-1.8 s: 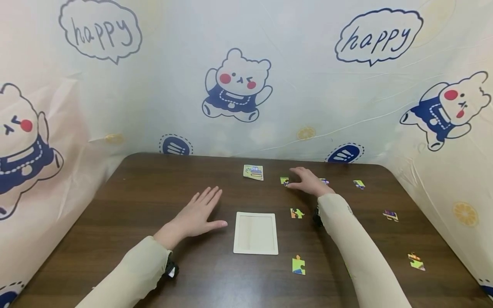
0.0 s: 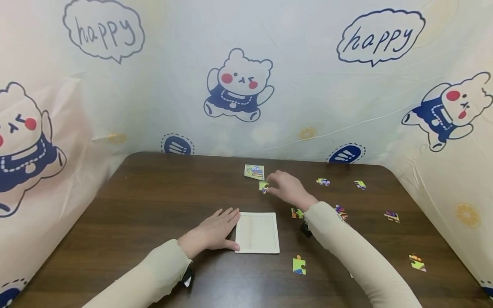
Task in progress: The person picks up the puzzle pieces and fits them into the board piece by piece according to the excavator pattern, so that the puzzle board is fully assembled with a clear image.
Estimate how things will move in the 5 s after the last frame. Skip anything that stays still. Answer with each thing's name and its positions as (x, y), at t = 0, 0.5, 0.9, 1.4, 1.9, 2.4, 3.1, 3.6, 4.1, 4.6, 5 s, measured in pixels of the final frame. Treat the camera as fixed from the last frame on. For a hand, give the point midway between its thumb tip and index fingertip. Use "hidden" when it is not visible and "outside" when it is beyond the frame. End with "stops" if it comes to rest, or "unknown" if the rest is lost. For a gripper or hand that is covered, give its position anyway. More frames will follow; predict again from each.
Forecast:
green corner puzzle piece with excavator arm: (264, 187) (247, 218) (246, 221) stops
puzzle piece with blue excavator cab: (324, 181) (324, 181) (324, 181) (324, 181) (324, 181) (324, 181) (322, 182) (323, 182) (323, 184) (323, 184) (310, 180)
right hand: (260, 187) (243, 217) (241, 222) (240, 223) (241, 222) (269, 190) (315, 179) (319, 183) (319, 186) (320, 186) (306, 183)

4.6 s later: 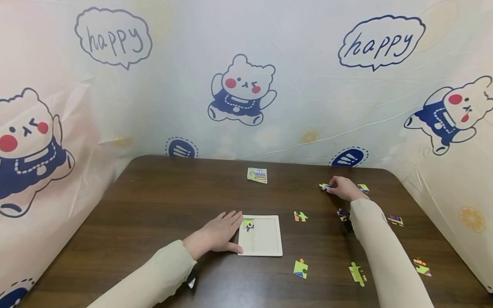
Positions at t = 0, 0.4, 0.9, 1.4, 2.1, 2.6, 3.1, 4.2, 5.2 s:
puzzle piece with blue excavator cab: (326, 187) (312, 183) (282, 194) (261, 220) (260, 223) stops
right hand: (322, 189) (309, 185) (278, 197) (257, 222) (252, 227) (253, 227) (253, 227) (319, 177) (356, 193)

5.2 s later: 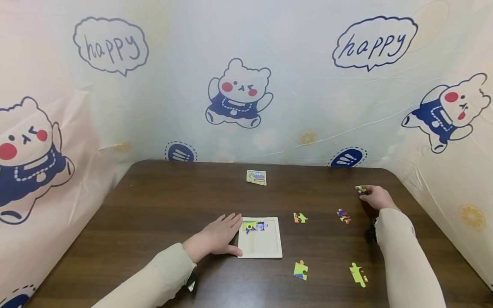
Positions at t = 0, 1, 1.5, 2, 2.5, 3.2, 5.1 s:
lime green corner puzzle piece: (361, 189) (350, 191) (325, 187) (292, 202) (273, 223) (271, 225) (271, 225)
right hand: (355, 193) (345, 193) (319, 189) (285, 206) (266, 227) (261, 229) (294, 219)

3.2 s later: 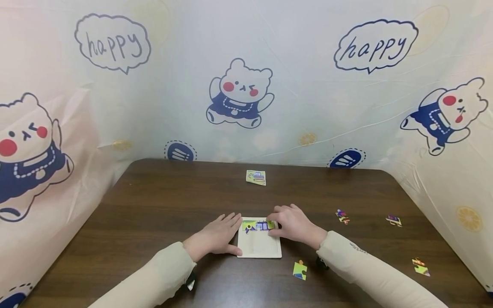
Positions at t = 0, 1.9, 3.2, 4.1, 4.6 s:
green and orange puzzle piece: hidden (299, 218) (293, 214) (251, 238) (249, 236)
right hand: (261, 229) (294, 219) (289, 216) (247, 239) (245, 239)

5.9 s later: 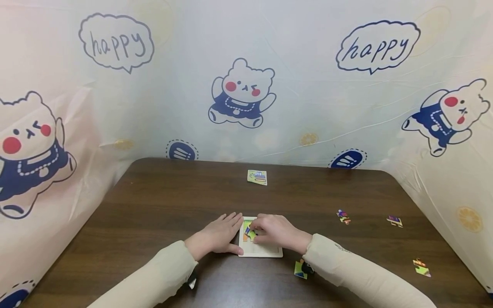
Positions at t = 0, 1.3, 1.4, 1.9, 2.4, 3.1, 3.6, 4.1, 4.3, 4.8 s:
purple and red multicolored puzzle piece: (344, 216) (344, 216) (344, 216) (344, 216) (344, 216) (344, 216) (344, 217) (344, 217) (337, 214) (301, 211)
right hand: (245, 238) (242, 239) (242, 239) (246, 236) (293, 212) (335, 217) (341, 220) (340, 220) (334, 217) (299, 214)

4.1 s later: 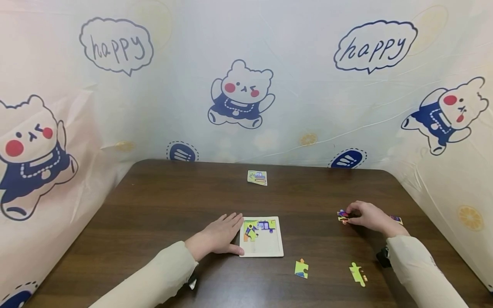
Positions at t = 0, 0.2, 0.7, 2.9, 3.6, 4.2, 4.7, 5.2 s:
purple and red multicolored puzzle piece: (344, 216) (336, 213) (301, 210) (261, 236) stops
right hand: (340, 219) (334, 216) (299, 214) (256, 239) (295, 205) (372, 207) (395, 224) (394, 225)

